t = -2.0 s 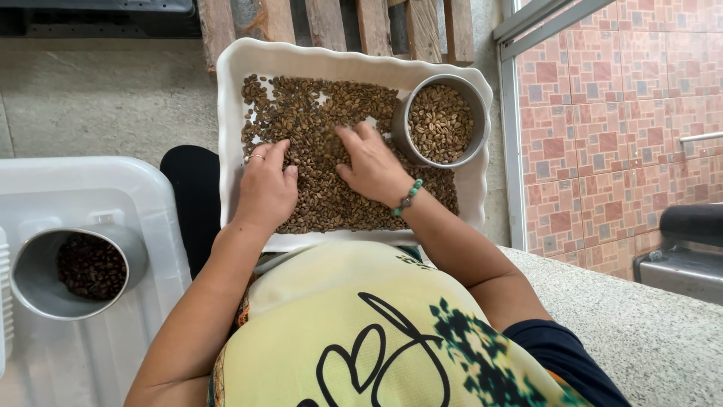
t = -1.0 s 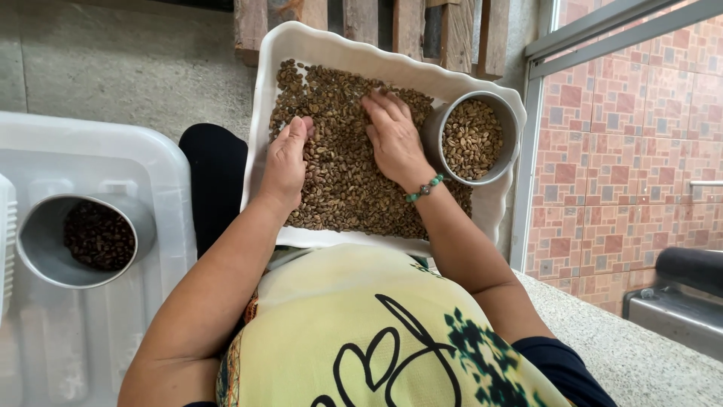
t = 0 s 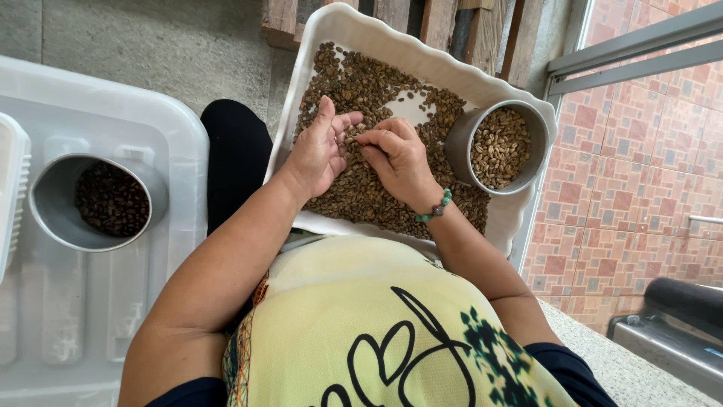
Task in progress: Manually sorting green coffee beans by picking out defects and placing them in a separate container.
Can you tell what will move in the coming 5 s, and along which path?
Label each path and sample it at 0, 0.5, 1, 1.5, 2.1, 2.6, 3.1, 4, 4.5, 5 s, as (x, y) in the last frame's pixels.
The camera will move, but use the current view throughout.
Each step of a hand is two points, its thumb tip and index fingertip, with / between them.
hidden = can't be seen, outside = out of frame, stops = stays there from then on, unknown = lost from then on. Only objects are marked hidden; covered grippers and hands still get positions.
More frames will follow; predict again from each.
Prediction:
left hand: (321, 96)/(363, 113) (322, 99)/(367, 118) (314, 97)/(364, 118) (312, 98)/(360, 117) (314, 97)/(361, 118) (313, 96)/(361, 116) (337, 108)/(358, 108) (340, 109)/(360, 117) (335, 105)/(360, 117) (332, 112)/(358, 127)
right hand: (365, 144)/(359, 136) (362, 141)/(359, 137) (396, 139)/(384, 133) (373, 164)/(370, 155) (368, 156)/(367, 155) (412, 137)/(408, 145) (384, 155)/(374, 150) (372, 150)/(371, 148) (374, 151)/(367, 144) (372, 156)/(373, 165)

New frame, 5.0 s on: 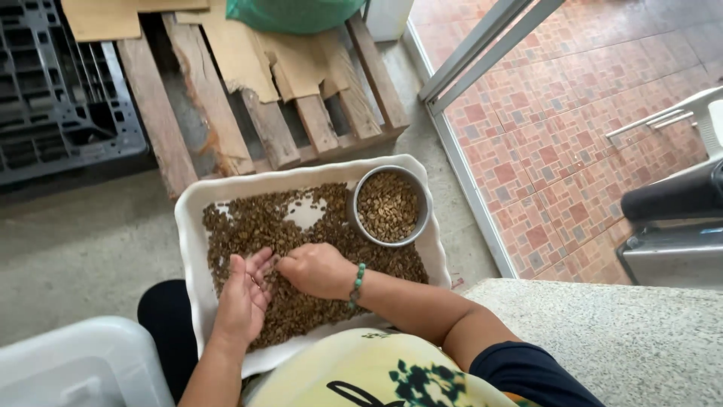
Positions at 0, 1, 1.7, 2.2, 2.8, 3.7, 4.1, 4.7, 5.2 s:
left hand: (232, 257)/(269, 249) (252, 252)/(266, 242) (275, 262)/(279, 244) (307, 278)/(301, 254) (346, 217)/(351, 185) (301, 233)/(291, 204) (262, 221)/(265, 204) (286, 218)/(285, 200) (298, 219)/(291, 188)
right hand: (292, 267)/(296, 274) (297, 254)/(297, 265) (378, 183)/(375, 192) (414, 165)/(408, 166) (420, 166)/(416, 165) (412, 164)/(409, 161) (402, 160)/(406, 150) (394, 173)/(392, 173) (410, 171)/(406, 170)

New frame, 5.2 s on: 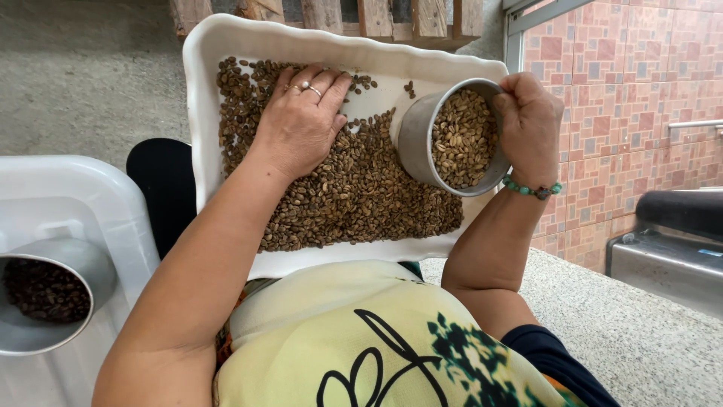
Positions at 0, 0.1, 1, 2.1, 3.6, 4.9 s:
round metal tin of pale coffee beans: (455, 138) (454, 137) (452, 137) (439, 137) (484, 131) (469, 120)
left hand: (346, 118)/(348, 74) (349, 115)/(355, 71) (369, 133)/(361, 76) (376, 142)/(362, 78) (414, 184)/(413, 159) (403, 144)/(411, 83)
right hand: (504, 99)/(501, 96) (502, 99)/(500, 97) (495, 97)/(491, 97) (464, 93)/(463, 83) (533, 95)/(534, 92) (514, 88)/(517, 85)

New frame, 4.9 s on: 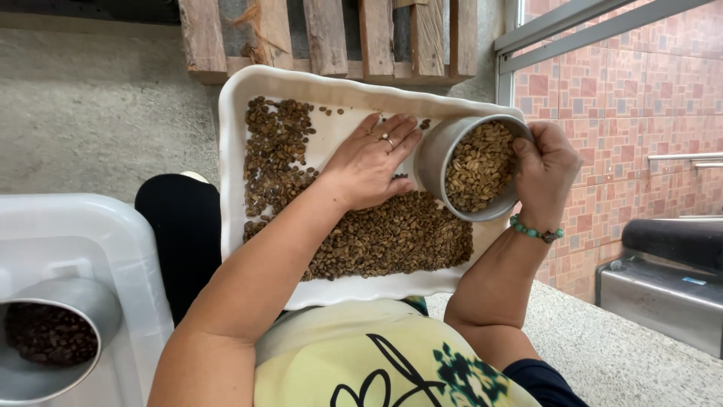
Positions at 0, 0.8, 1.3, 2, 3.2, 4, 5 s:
round metal tin of pale coffee beans: (474, 165) (437, 161) (446, 161) stops
left hand: (413, 187)/(422, 131) (381, 146)/(412, 129) (340, 142)/(363, 129) (316, 184)/(322, 182) (323, 159)/(338, 186) stops
right hand: (518, 138)/(520, 136) (479, 122)/(473, 120) (491, 126)/(494, 112) (355, 221)/(353, 179) (340, 219)/(337, 211) (332, 224)/(329, 215) (362, 206)/(346, 208)

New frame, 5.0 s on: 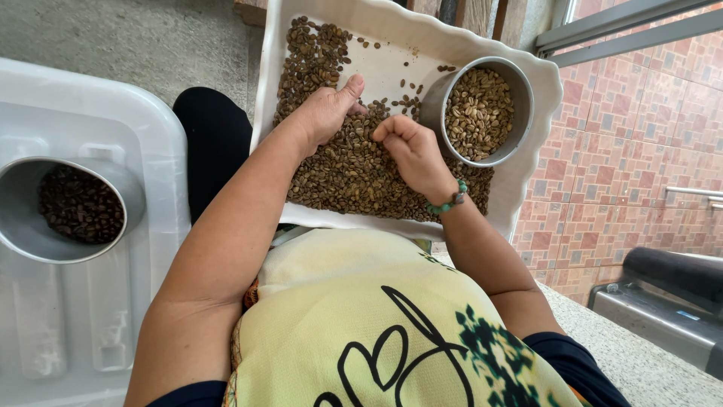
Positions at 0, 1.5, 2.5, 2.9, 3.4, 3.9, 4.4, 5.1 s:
left hand: (363, 71)/(369, 114) (363, 73)/(367, 114) (366, 73)/(372, 109) (370, 73)/(377, 106) (369, 117)/(372, 124) (373, 115)/(373, 127) (372, 117)/(377, 127) (367, 90)/(374, 98)
right hand: (389, 136)/(374, 135) (374, 146)/(364, 136) (370, 147)/(377, 141) (372, 143)/(380, 144) (373, 125)/(379, 126) (374, 126)/(379, 118) (375, 118)/(374, 114) (385, 135)/(381, 128)

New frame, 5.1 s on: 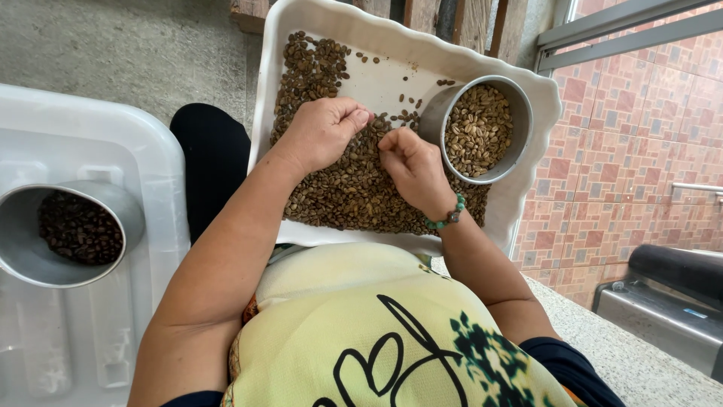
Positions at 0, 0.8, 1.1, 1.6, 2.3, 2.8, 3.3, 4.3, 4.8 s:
left hand: (364, 110)/(372, 117) (343, 146)/(354, 153) (345, 149)/(351, 155) (360, 143)/(353, 151) (375, 141)/(367, 143) (363, 152)/(368, 155) (358, 149)/(368, 142) (362, 119)/(372, 117) (344, 98)/(368, 89)
right hand: (384, 152)/(380, 146) (369, 153)/(363, 147) (377, 146)/(369, 148) (375, 147)/(372, 151) (384, 137)/(374, 146) (388, 145)/(375, 138) (373, 162)/(369, 149) (380, 145)/(375, 145) (364, 154)/(362, 152)

